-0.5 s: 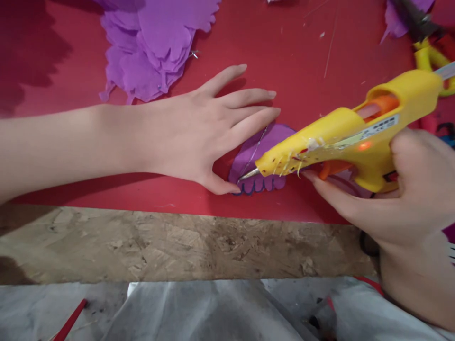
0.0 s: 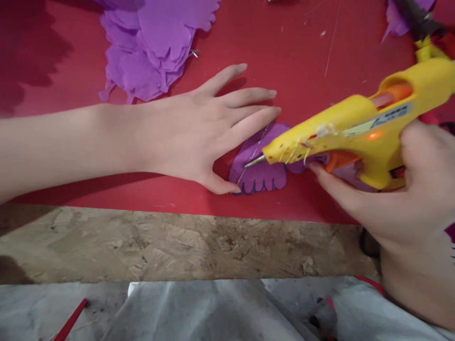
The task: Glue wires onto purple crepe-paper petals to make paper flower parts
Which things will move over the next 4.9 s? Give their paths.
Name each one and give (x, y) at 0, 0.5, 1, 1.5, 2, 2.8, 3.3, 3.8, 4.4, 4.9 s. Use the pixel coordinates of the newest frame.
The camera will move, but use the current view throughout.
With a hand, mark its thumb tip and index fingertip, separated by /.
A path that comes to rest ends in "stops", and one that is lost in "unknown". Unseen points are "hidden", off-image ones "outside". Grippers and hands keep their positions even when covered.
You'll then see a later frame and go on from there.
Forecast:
yellow hot glue gun: (365, 129) (384, 115) (393, 103) (393, 103) (399, 104) (384, 110) (359, 136) (351, 141) (378, 114) (399, 100)
left hand: (245, 190)/(276, 116) (250, 190)/(275, 114) (254, 188)/(276, 112) (250, 192)/(277, 110) (254, 188)/(274, 110) (258, 187)/(274, 110) (258, 182)/(277, 112) (252, 189)/(277, 114) (260, 190)/(275, 111) (245, 194)/(271, 130)
right hand: (301, 153)/(338, 137) (309, 149)/(358, 142) (310, 146)/(359, 137) (311, 144)/(364, 139) (317, 143)/(373, 150) (314, 146)/(364, 144) (302, 160)/(327, 142) (298, 162)/(329, 154) (307, 148)/(349, 137) (329, 142)/(377, 109)

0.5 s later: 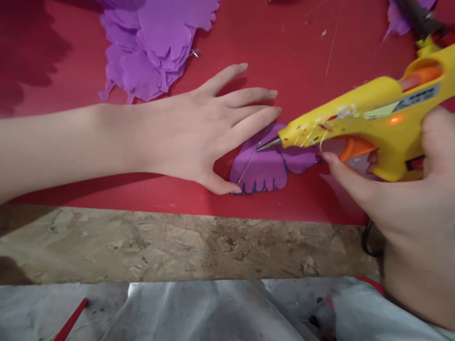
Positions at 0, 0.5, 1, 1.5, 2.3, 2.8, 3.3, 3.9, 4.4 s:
yellow hot glue gun: (385, 114) (395, 102) (395, 102) (401, 103) (385, 109) (360, 135) (353, 140) (380, 114) (401, 99)
left hand: (251, 190)/(275, 113) (255, 188)/(277, 111) (251, 192)/(278, 109) (254, 188)/(275, 109) (259, 187)/(275, 109) (258, 182)/(278, 112) (253, 189)/(278, 113) (261, 190)/(276, 111) (245, 194)/(271, 129)
right hand: (310, 149)/(359, 141) (311, 145)/(360, 136) (311, 143)/(365, 138) (318, 143)/(375, 149) (314, 146)/(365, 143) (303, 160)/(328, 141) (299, 161)/(330, 154) (308, 148)/(350, 137) (330, 142)/(378, 108)

